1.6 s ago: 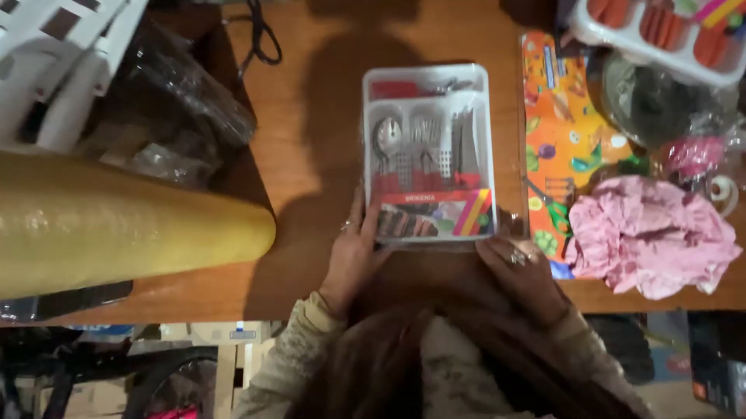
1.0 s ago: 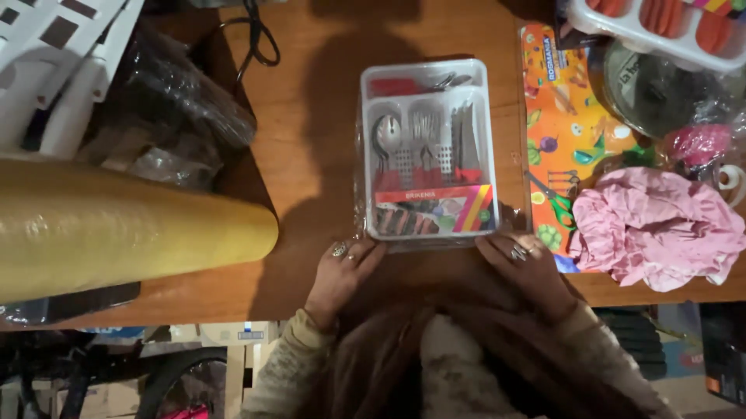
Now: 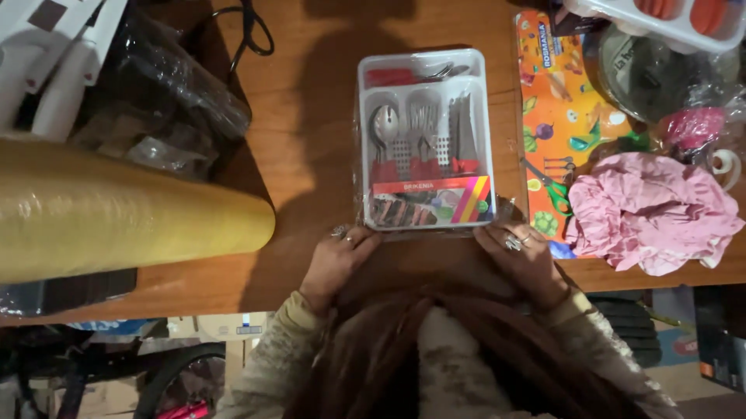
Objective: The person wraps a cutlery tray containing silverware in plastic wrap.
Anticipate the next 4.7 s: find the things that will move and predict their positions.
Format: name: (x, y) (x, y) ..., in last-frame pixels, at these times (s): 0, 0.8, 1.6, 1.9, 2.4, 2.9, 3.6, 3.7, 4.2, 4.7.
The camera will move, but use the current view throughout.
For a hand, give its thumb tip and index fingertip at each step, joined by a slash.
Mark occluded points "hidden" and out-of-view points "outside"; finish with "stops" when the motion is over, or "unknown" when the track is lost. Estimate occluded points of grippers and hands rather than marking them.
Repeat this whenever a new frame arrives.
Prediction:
left hand: (364, 251)/(380, 236) (382, 231)/(368, 225) (381, 232)/(369, 229) (372, 232)/(364, 230) (361, 229)/(361, 225) (354, 224)/(352, 221) (364, 228)/(361, 225) stops
right hand: (493, 244)/(476, 230) (488, 245)/(472, 231) (467, 231)/(453, 224) (480, 230)/(461, 222) (487, 225)/(481, 217) (490, 209)/(492, 207) (494, 192)/(497, 186) (494, 190)/(493, 184) (497, 189)/(494, 170) (491, 182)/(491, 160)

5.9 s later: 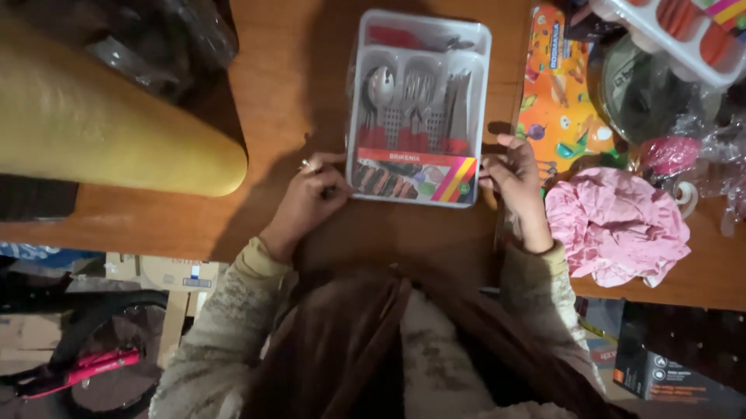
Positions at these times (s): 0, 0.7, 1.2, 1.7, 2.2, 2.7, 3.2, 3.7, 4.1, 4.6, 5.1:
white cutlery tray with silverware: (418, 109) (422, 103) (422, 102) (422, 104) (424, 108) (428, 106) (429, 109) (424, 109) (433, 113) stops
left hand: (345, 194)/(347, 191) (349, 192)/(351, 184) (350, 192)/(352, 185) (349, 191)/(351, 183) (352, 193)/(354, 187) (348, 193)/(350, 188) (345, 187)/(345, 184) (344, 174)/(344, 163) (354, 167)/(347, 159) (349, 157)/(342, 146) (353, 161)/(352, 155)
right hand: (492, 161)/(503, 139) (502, 139)/(520, 114) (489, 184)/(496, 168) (488, 182)/(487, 165) (490, 175)/(499, 148) (488, 168)/(491, 143) (484, 177)/(492, 136) (484, 172)/(483, 132) (490, 181)/(491, 136) stops

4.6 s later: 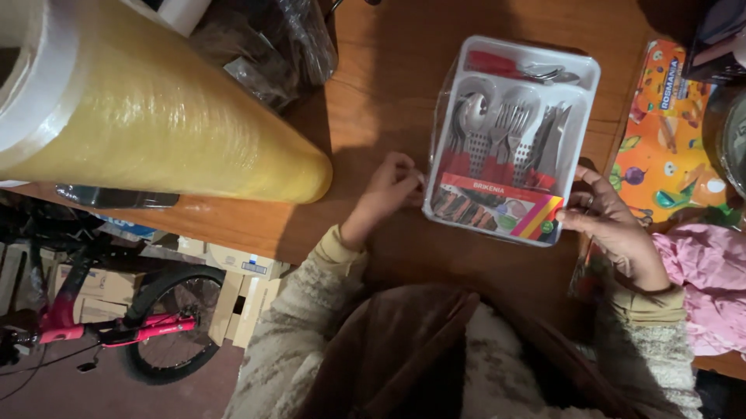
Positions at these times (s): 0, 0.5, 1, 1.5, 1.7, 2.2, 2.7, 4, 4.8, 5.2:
white cutlery tray with silverware: (511, 142) (508, 142) (507, 143) (506, 144) (504, 144) (492, 144) stops
right hand: (563, 216)/(568, 169) (559, 215)/(565, 170) (560, 217)/(564, 173) (557, 217)/(561, 172) (556, 215)/(557, 174) (551, 215)/(557, 178) (545, 218)/(562, 180) (546, 216)/(557, 185) (555, 204)/(565, 179) (562, 189)/(584, 166)

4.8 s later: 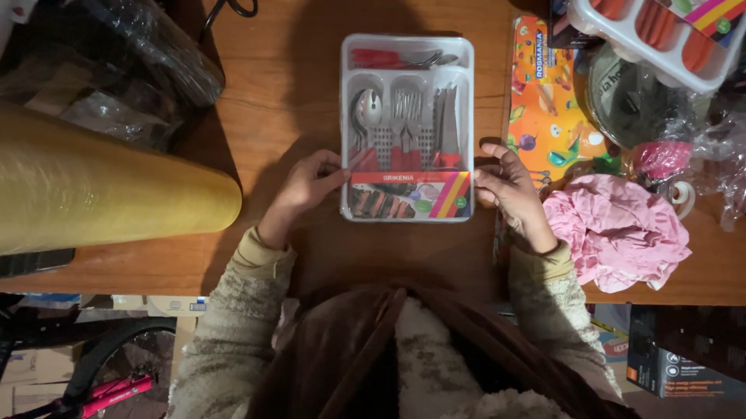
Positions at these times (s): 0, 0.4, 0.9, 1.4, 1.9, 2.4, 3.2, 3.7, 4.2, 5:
white cutlery tray with silverware: (408, 128) (408, 129) (408, 128) (408, 128) (408, 127) (408, 129) (407, 128) (419, 126) (431, 122) (426, 124)
left hand: (346, 173)/(345, 166) (346, 173)/(346, 167) (347, 173)/(345, 166) (346, 173)/(344, 166) (346, 173)/(345, 167) (347, 173)/(345, 167) (345, 174)/(344, 168) (354, 173)/(354, 168) (356, 174)/(352, 158) (363, 161)/(360, 155)
right hand: (480, 173)/(485, 147) (483, 157)/(498, 131) (481, 172)/(488, 146) (476, 170)/(478, 143) (489, 171)/(503, 139) (484, 192)/(492, 168) (478, 175)/(480, 143) (487, 171)/(508, 137) (490, 169)/(507, 149) (487, 169)/(497, 146)

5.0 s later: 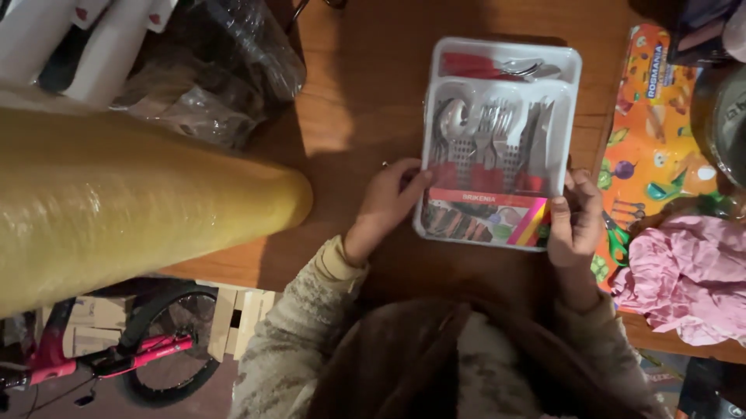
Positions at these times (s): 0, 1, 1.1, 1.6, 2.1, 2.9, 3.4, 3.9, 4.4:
white cutlery tray with silverware: (499, 145) (476, 151) (482, 152) (492, 170) (502, 175) (506, 184) (507, 178) (503, 170) (491, 155)
left hand: (428, 175)/(425, 167) (416, 159)/(409, 156) (419, 163)/(416, 159) (443, 189)/(453, 175) (443, 195)/(439, 186) (430, 196)/(426, 191) (425, 187)/(425, 182) (425, 177)/(420, 175) (422, 174)/(418, 169)
right hand: (559, 200)/(574, 177) (529, 220)/(540, 197) (533, 206)/(540, 177) (436, 166)/(428, 157) (422, 121)/(431, 117) (503, 134)/(509, 84) (451, 236)/(439, 175) (462, 287)/(457, 239) (492, 252)/(512, 209)

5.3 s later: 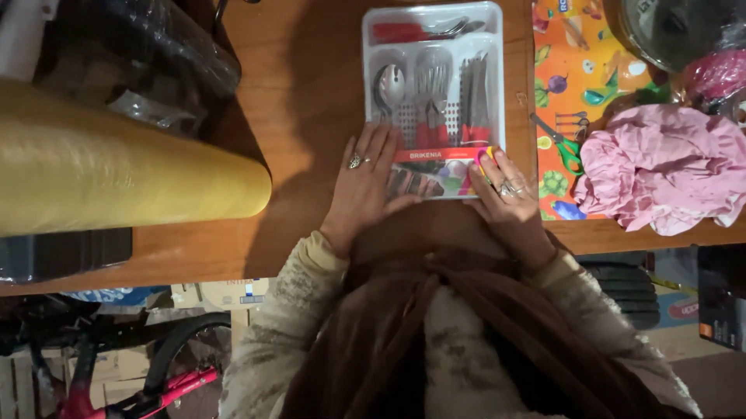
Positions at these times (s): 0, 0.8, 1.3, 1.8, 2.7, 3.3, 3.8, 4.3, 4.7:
white cutlery tray with silverware: (434, 102) (436, 109) (432, 105) (434, 98) (427, 43) (431, 34) stops
green-handled scissors: (562, 143) (562, 143) (562, 143) (562, 143) (562, 143) (573, 131) (583, 121) (594, 108) (594, 108)
left hand: (420, 197)/(392, 131) (403, 206)/(376, 149) (426, 143)/(405, 91) (432, 149)/(406, 99) (394, 80)/(355, 44) (342, 185)/(301, 134) (209, 194)/(69, 222) (392, 162)/(353, 112) (318, 183)/(260, 171)
right hand: (466, 199)/(473, 169) (488, 202)/(484, 178) (439, 186)/(451, 119) (434, 192)/(451, 127) (452, 107)/(501, 46) (544, 128)/(549, 98) (563, 143)/(560, 115) (517, 139)/(543, 101) (500, 148)/(523, 107)

